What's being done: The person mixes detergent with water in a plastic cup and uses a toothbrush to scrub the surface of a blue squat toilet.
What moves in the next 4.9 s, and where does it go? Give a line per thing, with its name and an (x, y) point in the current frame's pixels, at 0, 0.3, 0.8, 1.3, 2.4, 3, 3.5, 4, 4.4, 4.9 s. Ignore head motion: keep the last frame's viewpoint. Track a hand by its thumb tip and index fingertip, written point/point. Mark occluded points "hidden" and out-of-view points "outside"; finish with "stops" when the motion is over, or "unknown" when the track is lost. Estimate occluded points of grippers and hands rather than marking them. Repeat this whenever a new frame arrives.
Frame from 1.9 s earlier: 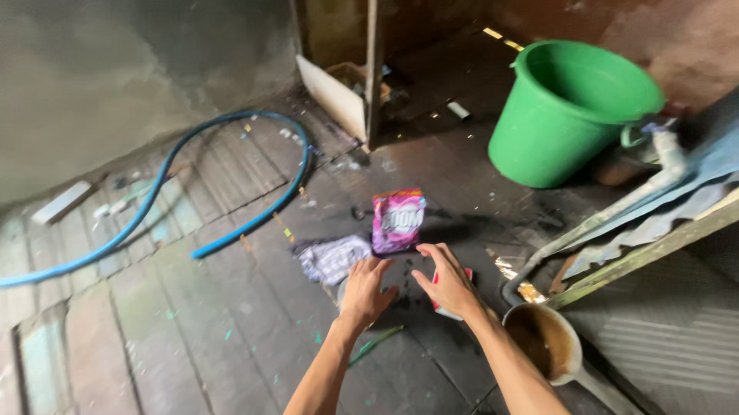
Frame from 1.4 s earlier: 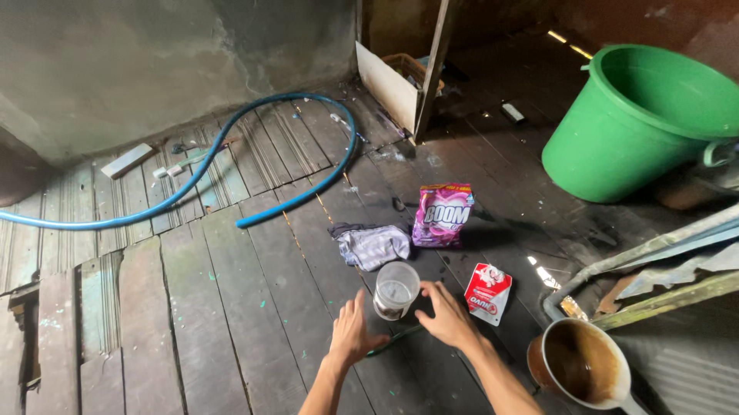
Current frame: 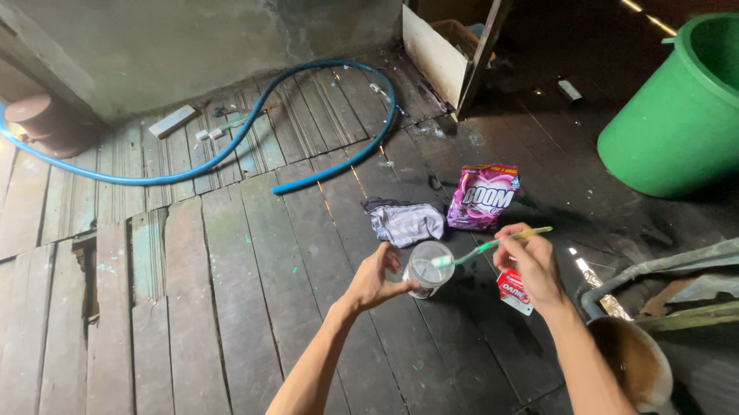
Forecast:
clear plastic cup: (428, 269) (431, 277) (438, 263) (442, 264) (447, 267) stops
green toothbrush: (491, 246) (470, 265) (474, 270) (452, 268) (450, 266) (454, 271) (458, 274) (456, 272) stops
left hand: (415, 289)/(396, 256) (438, 309)/(412, 250) (434, 291)/(428, 231) (438, 291)/(437, 234) (443, 294)/(444, 235) (443, 295)/(446, 235) (446, 296)/(447, 234) (451, 297)/(452, 235) (444, 290)/(447, 231) (444, 297)/(447, 235)
right hand: (507, 240)/(500, 240) (476, 259)/(471, 258) (475, 273)/(469, 267) (451, 279)/(454, 272) (456, 269)/(460, 265) (453, 268)/(458, 267) (456, 270)/(456, 269) (452, 268)/(456, 266) (464, 268)/(468, 269) (466, 260)/(472, 260)

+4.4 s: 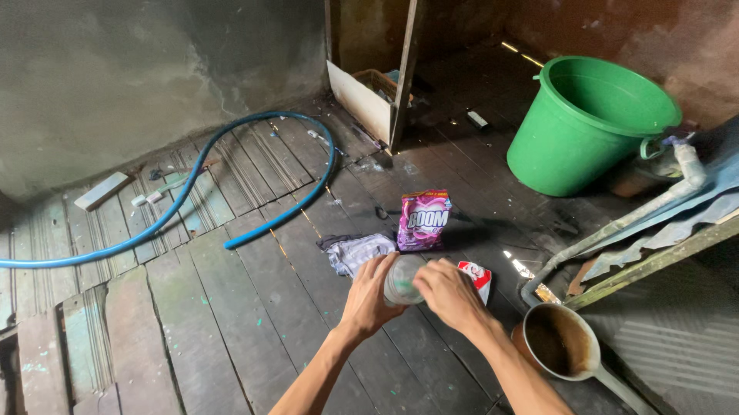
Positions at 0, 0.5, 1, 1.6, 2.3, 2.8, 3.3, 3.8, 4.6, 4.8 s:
clear plastic cup: (403, 280) (404, 285) (422, 289) (482, 318) (523, 337) (521, 335) (504, 328) (441, 301) (365, 271) (365, 273)
green toothbrush: (408, 285) (408, 282) (428, 293) (496, 318) hidden hidden hidden (453, 305) (384, 266) (367, 256)
left hand: (403, 308)/(394, 252) (404, 315)/(395, 255) (428, 322)/(420, 259) (481, 352)/(485, 286) (509, 368)/(528, 305) (506, 366)/(528, 305) (500, 363)/(510, 297) (437, 333)/(453, 272) (376, 300)/(359, 243) (369, 299)/(353, 242)
right hand: (416, 282)/(419, 282) (416, 274)/(422, 273) (429, 290)/(433, 292) (499, 314)/(499, 314) (525, 351)/(527, 349) (523, 343)/(527, 343) (511, 337)/(518, 338) (453, 309)/(462, 309) (372, 275)/(380, 275) (373, 254)/(373, 249)

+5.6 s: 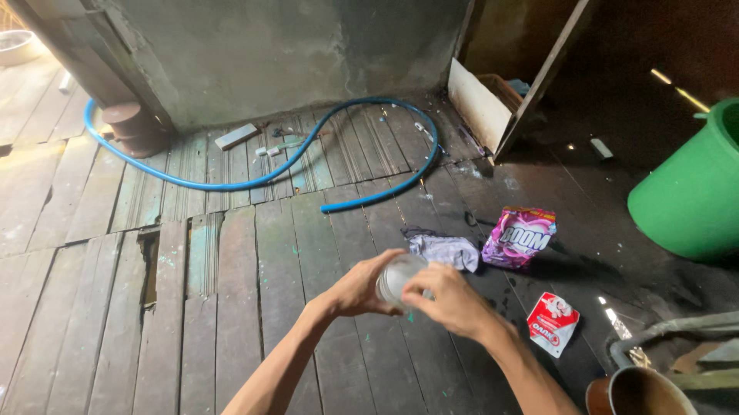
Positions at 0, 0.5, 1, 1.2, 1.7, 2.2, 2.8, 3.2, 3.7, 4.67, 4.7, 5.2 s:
clear plastic cup: (400, 281) (438, 262) (475, 285) (485, 288) (472, 282) (467, 282) (465, 284) (469, 281) (470, 287) stops
green toothbrush: (411, 294) (445, 260) (479, 290) (484, 295) (463, 290) (450, 299) (458, 294) (463, 291) (469, 287) stops
left hand: (400, 317)/(406, 250) (435, 296)/(425, 232) (467, 287)/(477, 270) (476, 298)/(482, 297) (464, 295)/(464, 292) (466, 283)/(470, 276) (465, 281)/(466, 276) (470, 278)/(469, 271) (473, 281)/(475, 279) (474, 284)/(475, 282) (477, 282)/(479, 280) (474, 286)/(472, 280)
right hand: (406, 299)/(407, 294) (429, 303)/(447, 243) (452, 310)/(477, 251) (454, 317)/(475, 253) (451, 313)/(467, 255) (448, 309)/(467, 251) (446, 310)/(468, 253) (452, 310)/(474, 251) (452, 312)/(475, 254) stops

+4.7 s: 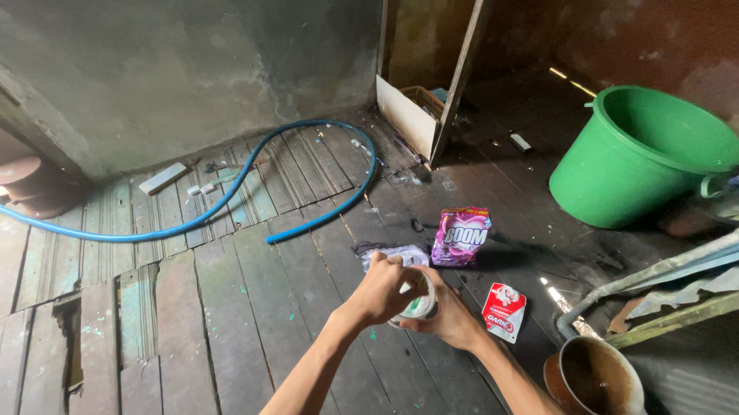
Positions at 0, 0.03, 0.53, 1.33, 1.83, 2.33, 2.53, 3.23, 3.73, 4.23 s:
clear plastic cup: (417, 300) (417, 301) (417, 297) (420, 303) (421, 295) (440, 296) (442, 305) (575, 377) outside outside
green toothbrush: (416, 302) (417, 297) (417, 300) (417, 305) (427, 300) (438, 295) (443, 293) (594, 388) outside outside
left hand: (418, 293)/(418, 290) (420, 290)/(421, 287) (419, 294)/(416, 288) (421, 296)/(423, 295) (423, 282)/(425, 280) (436, 306)/(441, 303) (445, 283)/(443, 278) (563, 414)/(570, 339) outside/(717, 404) outside
right hand: (400, 327)/(412, 267) (399, 327)/(411, 266) (404, 326)/(413, 267) (401, 328)/(417, 267) (407, 324)/(422, 265) (420, 325)/(437, 267) (428, 331)/(447, 271) (565, 404)/(600, 348) outside outside

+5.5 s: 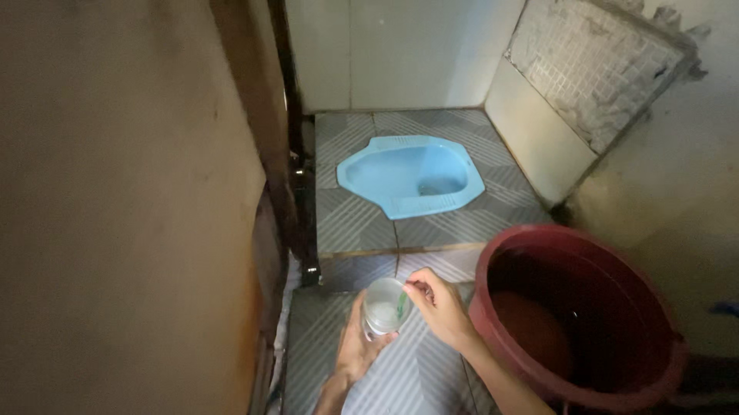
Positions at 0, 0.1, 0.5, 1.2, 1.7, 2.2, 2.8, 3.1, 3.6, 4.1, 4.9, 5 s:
clear plastic cup: (383, 308) (383, 294) (378, 231) (364, 175) (366, 149) (359, 124) (389, 119) (407, 122) (422, 119) (426, 109) (437, 123) (434, 122)
green toothbrush: (402, 301) (401, 286) (390, 225) (376, 165) (372, 129) (364, 116) (395, 118) (412, 120) (428, 121) (455, 111) (443, 129) (439, 126)
left hand: (396, 336)/(368, 291) (398, 320)/(373, 275) (389, 254)/(360, 216) (372, 194)/(348, 163) (374, 165)/(352, 138) (362, 140)/(350, 108) (387, 135)/(382, 104) (399, 137)/(399, 106) (412, 133)/(415, 102) (425, 124)/(417, 95) (428, 137)/(434, 107) (425, 135)/(430, 105)
right hand: (408, 289)/(411, 284) (403, 271)/(408, 267) (397, 217)/(401, 210) (380, 161)/(380, 159) (374, 124)/(373, 125) (369, 112)/(371, 112) (398, 116)/(398, 116) (414, 118)/(415, 120) (434, 120)/(435, 119) (477, 107)/(475, 115) (447, 128)/(445, 127) (442, 123)/(440, 124)

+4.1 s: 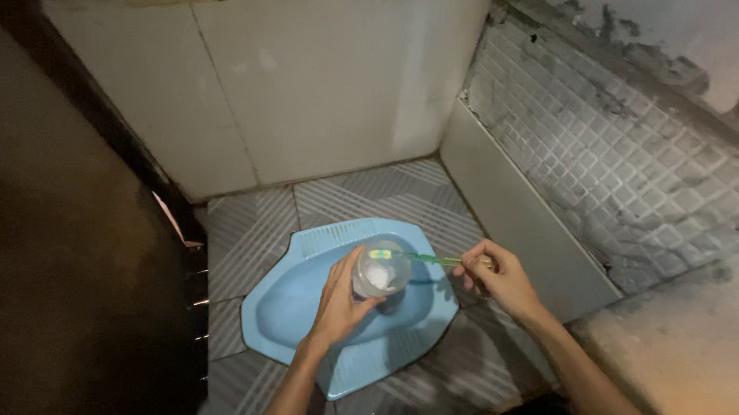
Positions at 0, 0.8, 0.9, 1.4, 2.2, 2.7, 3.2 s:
clear plastic cup: (380, 271) (402, 287) (396, 288) (294, 287) (218, 315) (243, 298) (268, 257)
green toothbrush: (430, 258) (412, 286) (406, 291) (323, 283) (247, 306) (253, 299) (270, 262)
left hand: (382, 300)/(361, 246) (389, 309)/(393, 262) (384, 308)/(387, 261) (304, 315)/(264, 272) (243, 332)/(186, 301) (263, 317)/(213, 278) (281, 283)/(243, 234)
right hand: (467, 257)/(464, 267) (418, 288)/(414, 280) (410, 288)/(406, 282) (341, 275)/(335, 277) (280, 303)/(275, 298) (259, 295)/(261, 290) (272, 254)/(277, 255)

